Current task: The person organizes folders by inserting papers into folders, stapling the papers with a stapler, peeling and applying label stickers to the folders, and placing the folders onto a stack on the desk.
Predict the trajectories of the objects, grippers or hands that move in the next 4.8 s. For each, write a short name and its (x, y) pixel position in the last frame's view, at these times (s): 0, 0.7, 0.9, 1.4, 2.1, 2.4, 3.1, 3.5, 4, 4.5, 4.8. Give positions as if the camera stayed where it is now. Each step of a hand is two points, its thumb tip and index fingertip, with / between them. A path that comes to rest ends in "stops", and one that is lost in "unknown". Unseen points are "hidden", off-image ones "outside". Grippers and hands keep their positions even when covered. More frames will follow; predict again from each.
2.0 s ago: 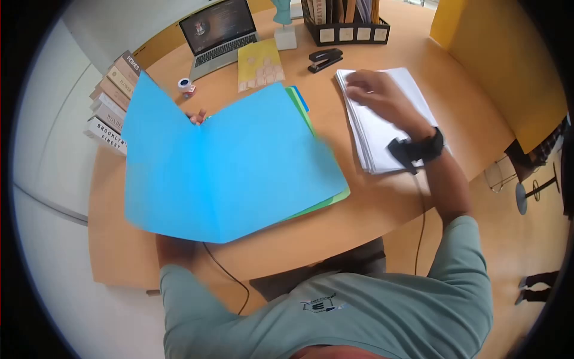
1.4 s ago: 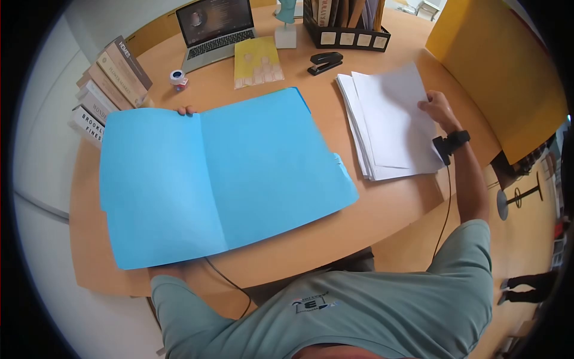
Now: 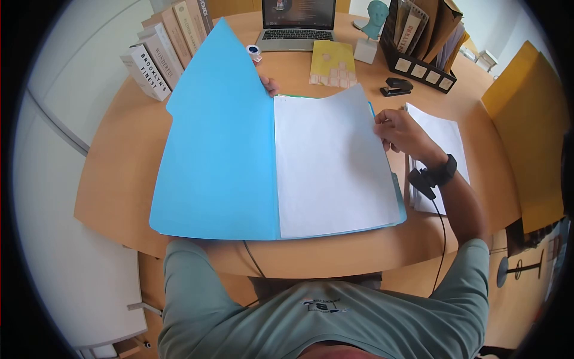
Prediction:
blue folder: (256, 162) (255, 163) (255, 165) (255, 164) (256, 163) (257, 163) (258, 162) (259, 163) (257, 165) (258, 159) (304, 150)
white paper sheet: (332, 166) (330, 167) (329, 168) (327, 168) (341, 173) (341, 173) (341, 173) (341, 173) (341, 173) (341, 173) (368, 169)
black stapler: (396, 87) (396, 87) (396, 87) (396, 87) (392, 89) (353, 76) (317, 88) (312, 101) (312, 104) (327, 84) (379, 77)
left hand: (242, 84)/(256, 81) (239, 86)/(252, 84) (238, 87)/(252, 85) (237, 85)/(251, 84) (241, 79)/(253, 80) (243, 75)/(258, 79) (244, 71)/(258, 76) (247, 75)/(261, 79) (252, 72)/(266, 75) (267, 78)/(280, 83) (276, 77)/(281, 83)
right hand: (378, 130)/(379, 131) (376, 130)/(375, 132) (376, 132)/(376, 134) (377, 134)/(377, 137) (400, 89)/(393, 78) (362, 75)/(357, 64) (327, 92)/(316, 83) (319, 103)/(309, 95) (318, 108)/(309, 99) (331, 82)/(327, 78) (377, 76)/(379, 74)

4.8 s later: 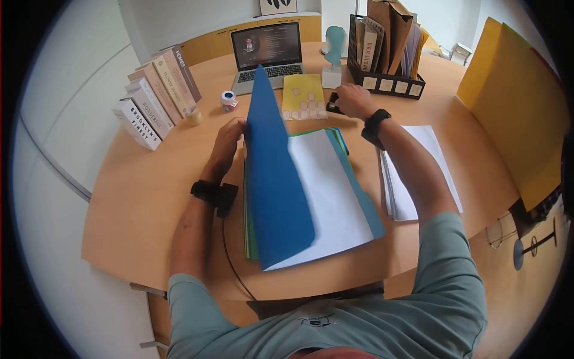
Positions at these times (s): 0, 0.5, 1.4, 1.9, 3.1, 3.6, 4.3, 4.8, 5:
blue folder: (280, 184) (306, 199) (296, 193) (296, 196) (287, 210) (175, 198) (179, 205) (173, 198) (173, 198)
green folder: (252, 233) (252, 233) (252, 233) (252, 233) (252, 233) (252, 233) (252, 233) (252, 233) (312, 195)
black stapler: (337, 104) (356, 110) stops
white label sticker: hidden hidden hidden hidden (258, 132) (135, 154) (151, 175) stops
left hand: (245, 123)/(251, 127) (252, 148)/(246, 145) (249, 146)/(252, 151) (247, 148)/(251, 152) (253, 152)/(259, 151) (136, 176)/(142, 174) (199, 192)/(191, 177) (281, 172)/(281, 149) (288, 180)/(285, 155)
right hand: (341, 101)/(343, 99) (344, 99)/(339, 93) (316, 114)/(319, 116) (318, 114)/(318, 116) (256, 121)/(251, 121) (357, 94)/(348, 99) (366, 137)/(360, 136) (364, 138)/(359, 143) (363, 138)/(357, 143)

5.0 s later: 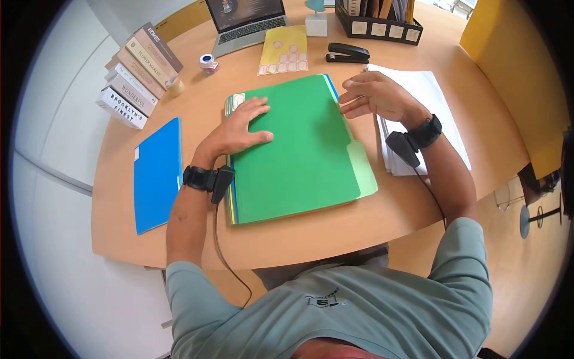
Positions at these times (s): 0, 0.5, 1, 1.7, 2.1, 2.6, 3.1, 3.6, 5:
green folder: (296, 151) (282, 143) (239, 158) (239, 160) (238, 161) (213, 164) (216, 165) (214, 168) (215, 159)
white paper sheet: (422, 109) (422, 109) (422, 109) (422, 118) (422, 66) (291, 140) (289, 151) (283, 155) (286, 158)
black stapler: (348, 54) (348, 54) (348, 54) (348, 54) (348, 54) (348, 54) (348, 54) (348, 54) (336, 53)
left hand: (268, 137)/(265, 110) (212, 88)/(226, 79) (188, 87)/(207, 73) (181, 78)/(199, 64) (181, 87)/(197, 72) (179, 102)/(194, 87) (183, 101)/(198, 85) (183, 95)/(199, 80) (192, 98)/(206, 84)
right hand: (348, 82)/(344, 89) (316, 40)/(299, 58) (316, 57)/(306, 51) (442, 96)/(450, 97) (453, 30)/(451, 37) (317, 84)/(321, 90) (325, 96)/(329, 101) (323, 101)/(329, 105) (342, 52)/(339, 43)

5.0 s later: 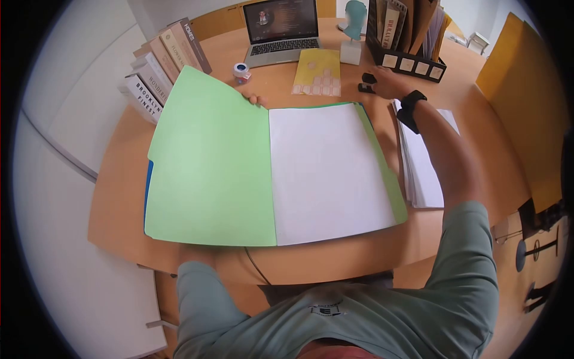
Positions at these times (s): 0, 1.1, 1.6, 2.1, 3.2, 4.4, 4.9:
green folder: (253, 171) (255, 175) (259, 176) (258, 175) (322, 171) (319, 168) (317, 173)
black stapler: (370, 83) (296, 98) (291, 112) (293, 103) (373, 85) stops
left hand: (233, 105)/(248, 93) (231, 101)/(249, 95) (232, 95)/(249, 88) (231, 88)/(250, 84) (267, 118)/(255, 107) (270, 120)/(273, 121) (266, 111)/(270, 116)
right hand: (376, 83)/(373, 75) (306, 100)/(289, 94) (304, 111)/(288, 108) (306, 103)/(298, 102) (367, 76)/(359, 67) (331, 91)/(330, 93) (272, 107)/(274, 99)

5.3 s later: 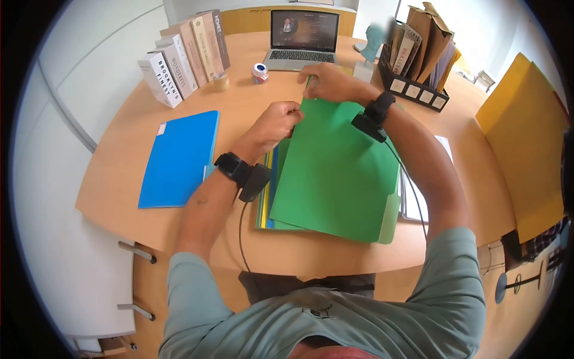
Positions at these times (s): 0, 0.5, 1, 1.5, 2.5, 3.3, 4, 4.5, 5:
green folder: (336, 171) (264, 161) (179, 158) (194, 154) (159, 161) stops
green folder: (285, 225) (285, 225) (285, 225) (285, 225) (316, 166) (261, 172) (269, 172) (261, 168) (257, 167)
white paper sheet: (417, 188) (417, 188) (417, 188) (417, 188) (417, 188) (424, 176) (447, 157) (341, 163) (325, 176)
white label sticker: (310, 85) (231, 80) (153, 120) (165, 126) (161, 128) stops
left hand: (304, 114)/(308, 118) (216, 119)/(219, 129) (148, 148)/(148, 152) (212, 173)/(218, 152) (279, 98)/(290, 96) (255, 106)/(271, 100) (257, 104)/(268, 103) (246, 108)/(257, 105) (248, 101)/(259, 98)
right hand: (314, 83)/(308, 84) (359, 56)/(350, 63) (372, 108)/(370, 114) (388, 125)/(380, 124) (361, 75)/(350, 78) (443, 161)/(455, 165) (475, 132)/(474, 138) (373, 126)/(376, 132) (363, 137)/(369, 146)

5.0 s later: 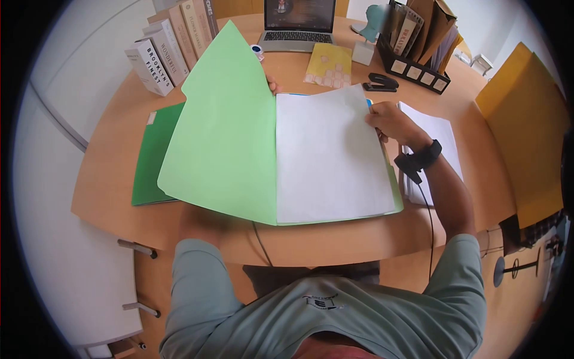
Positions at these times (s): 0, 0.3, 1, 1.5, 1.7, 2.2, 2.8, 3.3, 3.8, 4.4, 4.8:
green folder: (256, 153) (256, 155) (256, 155) (255, 152) (252, 153) (254, 152) (258, 153) (256, 156) (255, 154) (303, 144) (318, 162)
white paper sheet: (332, 159) (331, 160) (330, 160) (340, 164) (340, 164) (340, 164) (340, 164) (340, 164) (340, 164) (363, 179) hidden
black stapler: (380, 83) (380, 83) (380, 83) (378, 82) (373, 84) (324, 82) (320, 91) (317, 97) (320, 88) (378, 86) (392, 86)
left hand: (245, 82)/(257, 79) (248, 74)/(260, 72) (252, 73)/(263, 71) (254, 79)/(262, 78) (256, 79)/(263, 79) (259, 79)/(266, 78) (268, 77)/(274, 77) (271, 74)/(279, 74) (265, 72)/(277, 73) (270, 82)/(272, 85) (270, 98)/(270, 97)
right hand: (369, 118)/(376, 127) (368, 121)/(374, 129) (371, 122)/(376, 122) (388, 81)/(381, 71) (383, 83)/(378, 75) (337, 82)/(328, 73) (332, 94)/(317, 84) (329, 101)/(322, 95) (331, 92)/(319, 79) (380, 84)/(380, 80) (348, 82)/(347, 84)

